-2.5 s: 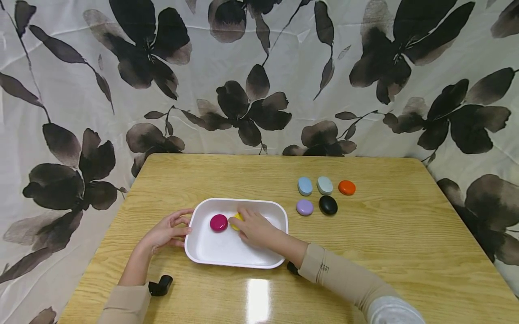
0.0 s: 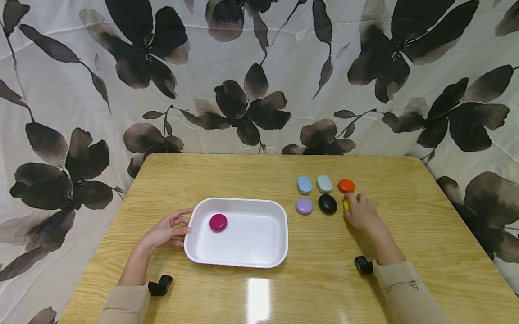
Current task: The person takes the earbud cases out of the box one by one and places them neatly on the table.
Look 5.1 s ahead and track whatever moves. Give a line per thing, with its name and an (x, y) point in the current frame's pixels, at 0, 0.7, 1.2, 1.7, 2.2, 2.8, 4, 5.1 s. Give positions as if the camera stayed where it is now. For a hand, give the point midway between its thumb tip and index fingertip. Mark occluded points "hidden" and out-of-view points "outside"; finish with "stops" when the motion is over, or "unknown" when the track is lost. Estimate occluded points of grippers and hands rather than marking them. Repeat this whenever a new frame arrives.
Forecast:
magenta earbud case: (217, 222) (217, 222) (217, 222) (217, 222) (216, 225) (215, 222) (247, 186) (306, 231)
right hand: (353, 205) (323, 187) (261, 190) (225, 215) (213, 228) (216, 229) (247, 194) (307, 235)

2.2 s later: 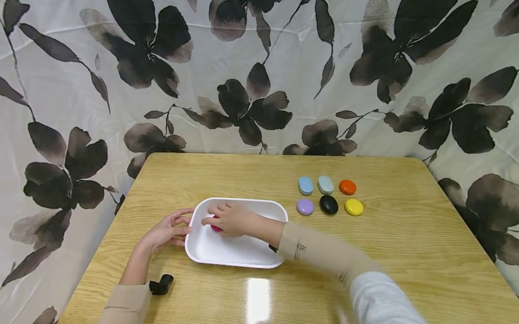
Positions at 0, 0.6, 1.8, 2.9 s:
magenta earbud case: (217, 224) (216, 221) (248, 185) (307, 231)
right hand: (214, 227) (217, 228) (249, 194) (308, 236)

